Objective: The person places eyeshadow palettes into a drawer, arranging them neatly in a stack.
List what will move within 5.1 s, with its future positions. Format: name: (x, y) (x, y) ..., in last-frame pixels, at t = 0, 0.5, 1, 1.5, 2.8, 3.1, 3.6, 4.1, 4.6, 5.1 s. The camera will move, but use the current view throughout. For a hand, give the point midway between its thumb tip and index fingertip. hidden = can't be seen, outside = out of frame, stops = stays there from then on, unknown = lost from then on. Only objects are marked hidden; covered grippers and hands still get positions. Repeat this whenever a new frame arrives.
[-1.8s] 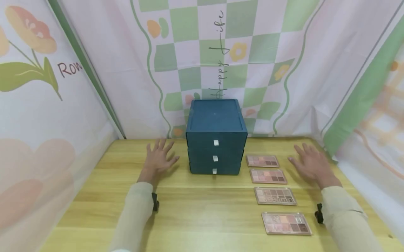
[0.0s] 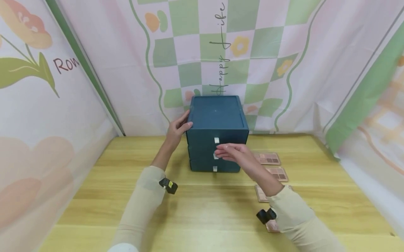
blue plastic drawer with white pull tab: (217, 137) (217, 137) (217, 137) (217, 138) (219, 145) (219, 148) (220, 153) (220, 158) (221, 162) (221, 162)
right hand: (228, 147) (223, 140) (220, 141) (222, 144) (224, 156) (224, 160) (224, 169) (223, 178) (224, 183) (233, 189)

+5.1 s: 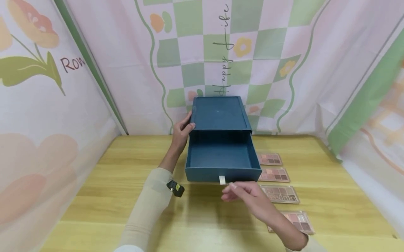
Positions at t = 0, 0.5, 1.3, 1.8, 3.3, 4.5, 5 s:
pink and brown eyeshadow palette: (267, 160) (267, 160) (267, 160) (267, 159) (268, 156) (270, 142) (272, 139)
right hand: (235, 188) (269, 184) (284, 156) (282, 158) (284, 156) (294, 146) (297, 141)

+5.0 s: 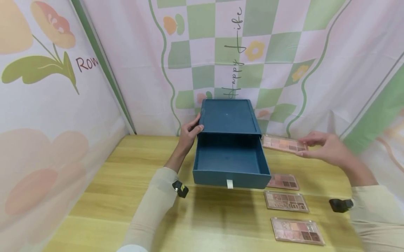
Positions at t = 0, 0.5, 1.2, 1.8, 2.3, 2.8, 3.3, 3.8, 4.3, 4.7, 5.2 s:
pink and brown eyeshadow palette: (285, 145) (287, 142) (275, 141) (248, 143) (232, 147) (222, 153) (218, 156) (218, 158) stops
right hand: (308, 147) (311, 145) (300, 144) (271, 145) (253, 148) (241, 153) (237, 157) (238, 159) (239, 157) (246, 152) (272, 152)

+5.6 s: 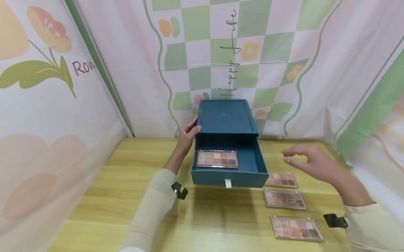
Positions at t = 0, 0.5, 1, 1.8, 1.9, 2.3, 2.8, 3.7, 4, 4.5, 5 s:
peach and pink eyeshadow palette: (280, 180) (280, 180) (280, 180) (279, 180) (279, 180) (280, 180) (282, 176) (287, 164) (289, 162) (288, 152) (289, 145)
right hand: (292, 158) (299, 169) (298, 179) (296, 182) (295, 181) (296, 181) (301, 178) (310, 166) (312, 163) (313, 155) (314, 149)

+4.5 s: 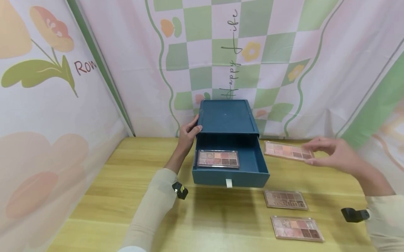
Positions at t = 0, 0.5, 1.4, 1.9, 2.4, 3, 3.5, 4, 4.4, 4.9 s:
peach and pink eyeshadow palette: (289, 152) (290, 145) (261, 146) (239, 148) (228, 150) (219, 155) stops
right hand: (314, 156) (315, 150) (285, 149) (261, 148) (249, 149) (239, 154) (239, 157) (248, 149) (269, 150) (290, 161)

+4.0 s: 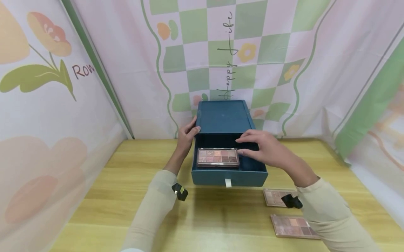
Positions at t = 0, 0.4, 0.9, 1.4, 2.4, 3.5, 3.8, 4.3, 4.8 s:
beige and brown eyeshadow palette: (283, 198) (283, 198) (283, 198) (283, 198) (284, 197) (285, 197) (284, 195) (286, 183) (288, 172)
right hand: (246, 148) (266, 149) (287, 159) (292, 175) (301, 199) (305, 200) (306, 197) (308, 185) (311, 175)

